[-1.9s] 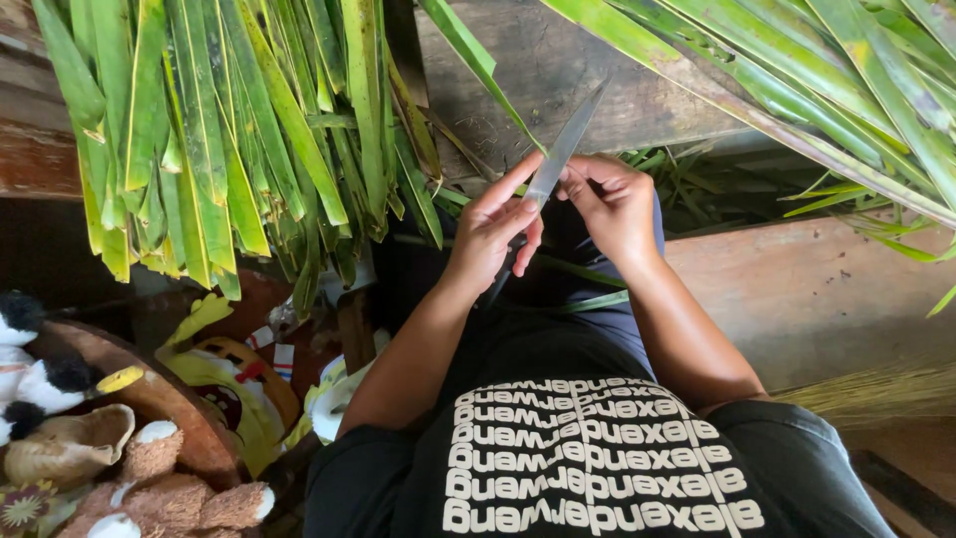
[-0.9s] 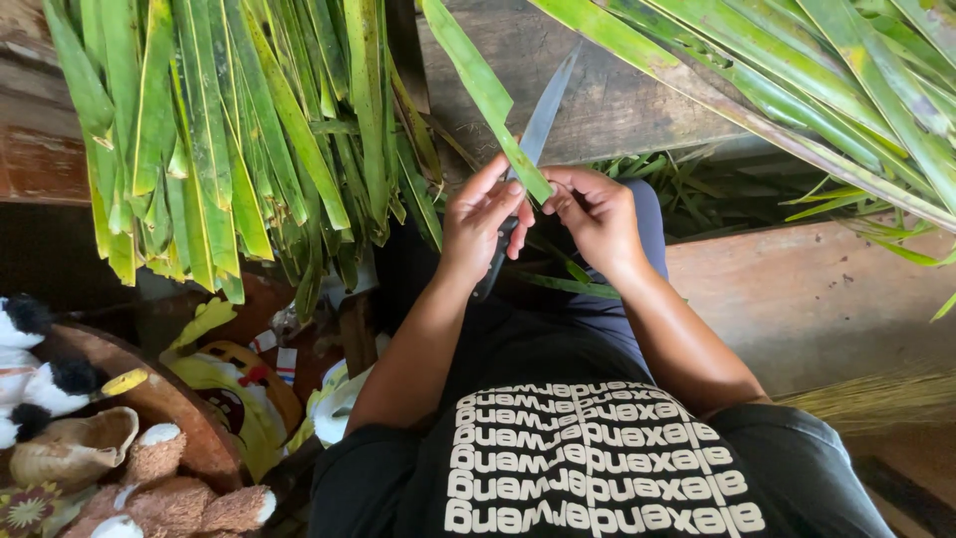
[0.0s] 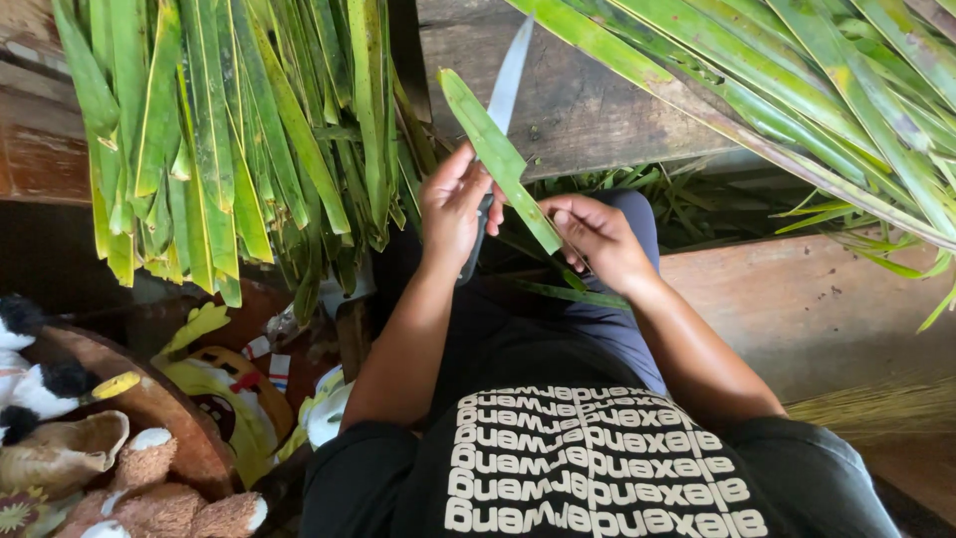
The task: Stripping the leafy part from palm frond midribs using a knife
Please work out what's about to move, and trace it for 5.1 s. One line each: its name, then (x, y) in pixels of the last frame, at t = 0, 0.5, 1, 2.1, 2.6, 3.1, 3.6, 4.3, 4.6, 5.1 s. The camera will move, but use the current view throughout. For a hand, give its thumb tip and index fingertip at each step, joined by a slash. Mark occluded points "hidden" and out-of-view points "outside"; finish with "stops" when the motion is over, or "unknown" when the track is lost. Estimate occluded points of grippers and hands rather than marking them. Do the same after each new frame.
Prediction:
black-handled knife: (491, 143) (513, 154) (509, 145) (512, 165) (540, 176) (533, 170) (532, 179) (539, 162) (542, 162) (503, 154)
palm leaflet midrib: (547, 236) (547, 216) (553, 223) (551, 203) (580, 197) (577, 189) (579, 189) (564, 187) (562, 187) (571, 188)
left hand: (487, 163)/(488, 131) (506, 179)/(489, 135) (502, 170)/(471, 115) (500, 181)/(506, 151) (539, 197)/(521, 134) (523, 195)/(521, 148) (525, 198)/(528, 145) (528, 182)/(529, 132) (531, 181)/(536, 133) (502, 166)/(476, 97)
right hand: (564, 216)/(543, 215) (541, 193)/(533, 189) (555, 216)/(543, 205) (564, 210)/(552, 206) (559, 199)/(551, 199) (580, 194)/(568, 180) (583, 197)/(569, 180) (559, 174)/(540, 185) (550, 183)/(544, 194) (562, 186)/(556, 172)

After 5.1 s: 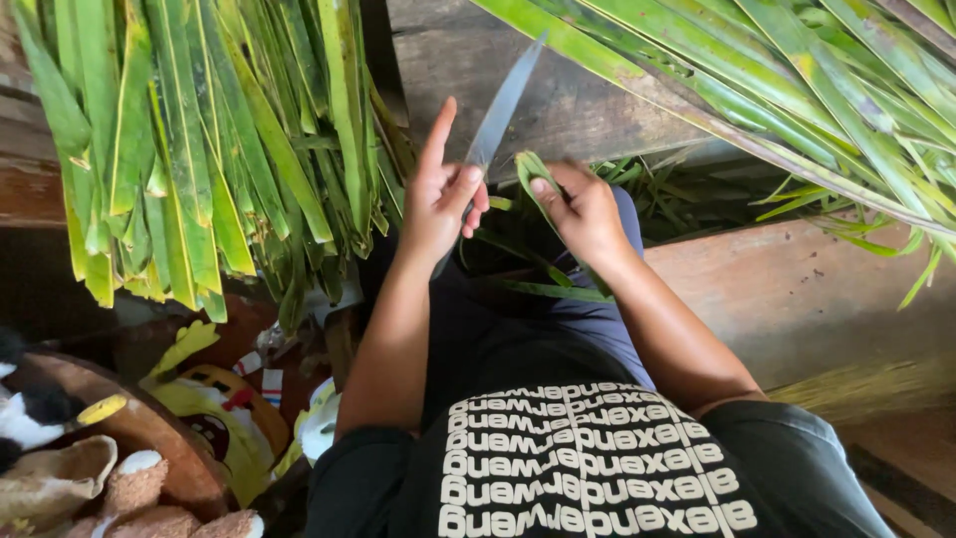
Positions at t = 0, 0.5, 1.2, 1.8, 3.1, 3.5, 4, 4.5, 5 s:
black-handled knife: (478, 158) (503, 175) (524, 191) (531, 194) (504, 169) (522, 182) (481, 156) (549, 191) (533, 182)
palm leaflet midrib: (547, 188) (526, 189) (547, 195) (547, 185) (541, 189) (538, 181) (534, 185) (565, 188) (549, 183)
left hand: (477, 170)/(447, 103) (496, 191)/(493, 140) (521, 208)/(514, 154) (528, 211)/(523, 161) (502, 183)/(491, 143) (518, 199)/(507, 155) (481, 173)/(465, 127) (543, 210)/(534, 151) (531, 200)/(525, 150)
right hand: (538, 187)/(532, 173) (533, 197)/(521, 168) (556, 206)/(551, 197) (548, 192)/(546, 192) (544, 199)/(540, 192) (541, 183)/(534, 176) (539, 192)/(531, 184) (559, 184)/(550, 191) (555, 189)/(546, 181)

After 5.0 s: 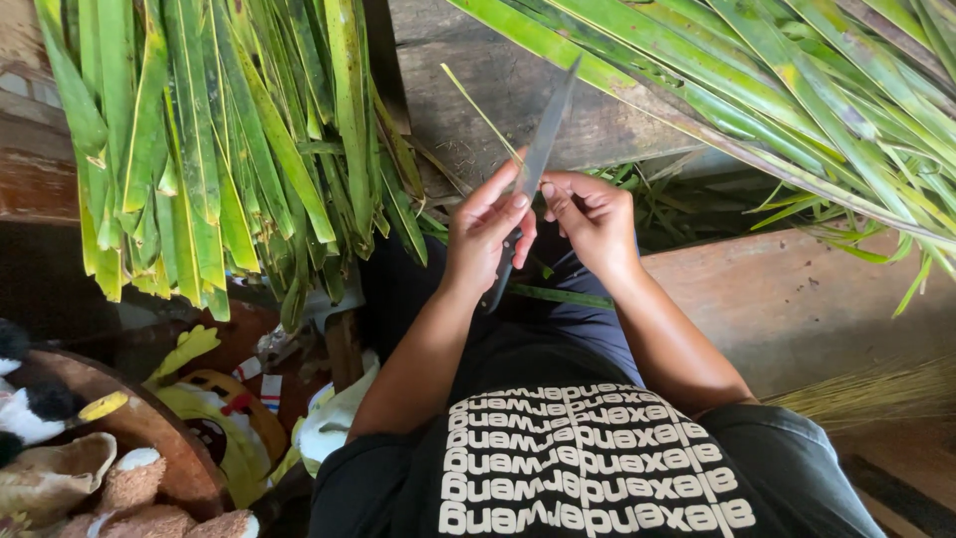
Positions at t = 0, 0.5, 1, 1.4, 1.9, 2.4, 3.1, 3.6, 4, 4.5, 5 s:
black-handled knife: (527, 182) (522, 174) (520, 174) (508, 169) (522, 176) (505, 165) (546, 192) (535, 184) (531, 182) (523, 172) (515, 170)
left hand: (525, 200)/(519, 152) (520, 192)/(509, 142) (520, 190)/(510, 140) (509, 186)/(498, 140) (521, 189)/(511, 145) (507, 184)/(490, 132) (541, 210)/(535, 155) (531, 200)/(524, 156) (529, 200)/(523, 155) (518, 190)/(513, 147) (511, 184)/(502, 140)
right hand: (548, 190)/(540, 182) (542, 187)/(534, 177) (540, 189)/(532, 180) (539, 195)/(531, 187) (535, 184)/(530, 181) (545, 186)/(541, 182) (551, 189)/(550, 200) (545, 190)/(541, 194) (541, 183)/(535, 183) stops

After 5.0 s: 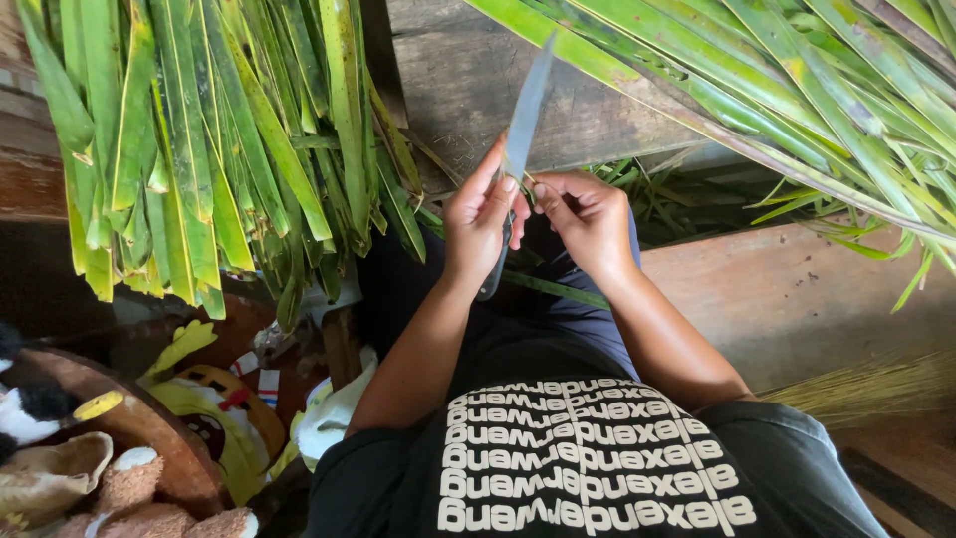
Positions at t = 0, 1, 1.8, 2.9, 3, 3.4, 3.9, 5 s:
black-handled knife: (514, 167) (544, 188) (522, 171) (488, 160) (512, 172) (503, 169) (552, 206) (534, 192)
palm leaflet midrib: (535, 182) (557, 181) (543, 185) (551, 194) (554, 191) (552, 190) (565, 193) (552, 182)
left hand: (510, 181)/(501, 137) (539, 207)/(530, 149) (518, 191)/(515, 146) (488, 176)/(462, 123) (514, 191)/(486, 132) (506, 185)/(486, 130) (550, 221)/(542, 164) (535, 207)/(528, 154)
right hand: (539, 190)/(531, 183) (556, 186)/(550, 183) (548, 190)/(542, 183) (560, 200)/(553, 192) (563, 198)/(554, 190) (563, 201)/(557, 192) (560, 193)/(555, 194) (556, 189)/(556, 184)

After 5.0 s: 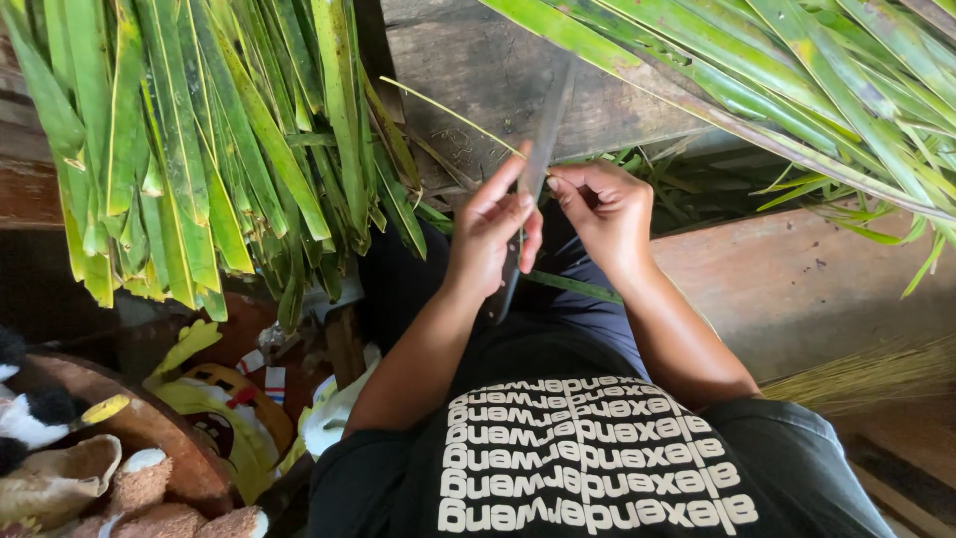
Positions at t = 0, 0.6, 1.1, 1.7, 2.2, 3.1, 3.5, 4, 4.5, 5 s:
black-handled knife: (530, 185) (530, 179) (548, 195) (545, 193) (512, 178) (548, 194) (520, 176) (503, 170) (530, 184) (529, 189)
left hand: (532, 200)/(524, 146) (528, 197)/(514, 141) (548, 212)/(537, 152) (544, 213)/(537, 158) (515, 191)/(505, 144) (543, 214)/(537, 158) (518, 192)/(513, 143) (503, 182)/(494, 134) (530, 199)/(518, 143) (532, 203)/(519, 148)

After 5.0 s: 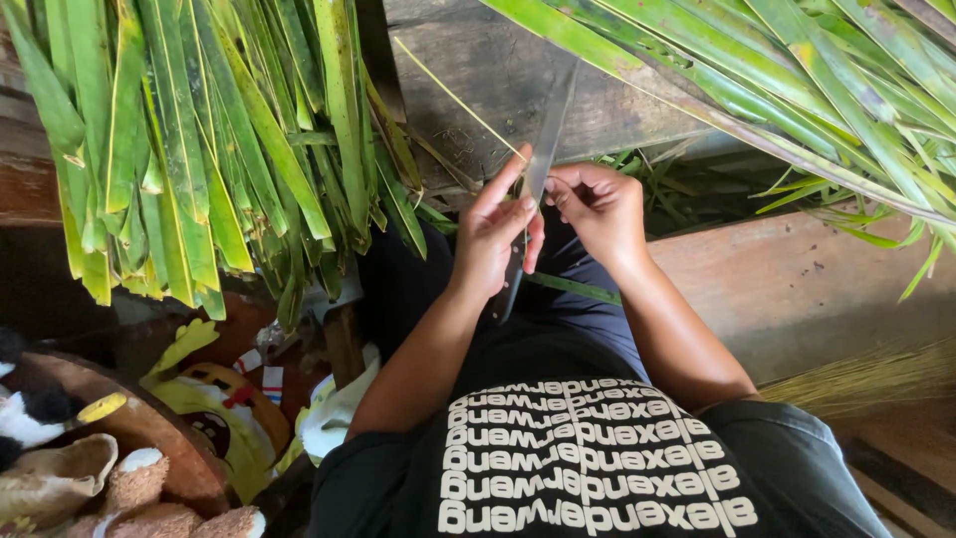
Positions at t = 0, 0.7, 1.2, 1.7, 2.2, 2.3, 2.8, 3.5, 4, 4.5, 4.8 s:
black-handled knife: (532, 188) (525, 180) (507, 172) (491, 162) (516, 181) (533, 186) (546, 200) (457, 163) (494, 198) (480, 184) (500, 157)
palm leaflet midrib: (545, 178) (545, 173) (548, 182) (551, 189) (555, 180) (549, 183) (561, 191) (591, 211) (621, 186) (537, 110) (533, 118)
left hand: (535, 202)/(522, 148) (527, 195)/(512, 145) (511, 182)/(497, 133) (494, 176)/(474, 126) (518, 194)/(494, 139) (533, 202)/(522, 154) (544, 215)/(536, 161) (459, 179)/(443, 143) (520, 226)/(495, 180) (492, 209)/(483, 183) (515, 175)/(504, 149)
right hand: (548, 184)/(543, 182) (551, 179)/(543, 169) (552, 190)/(546, 184) (558, 196)/(550, 192) (561, 184)/(552, 178) (549, 188)/(543, 179) (560, 197)/(557, 198) (573, 204)/(566, 203) (574, 202)/(568, 203) (530, 139)/(520, 127) (552, 62)/(560, 47)

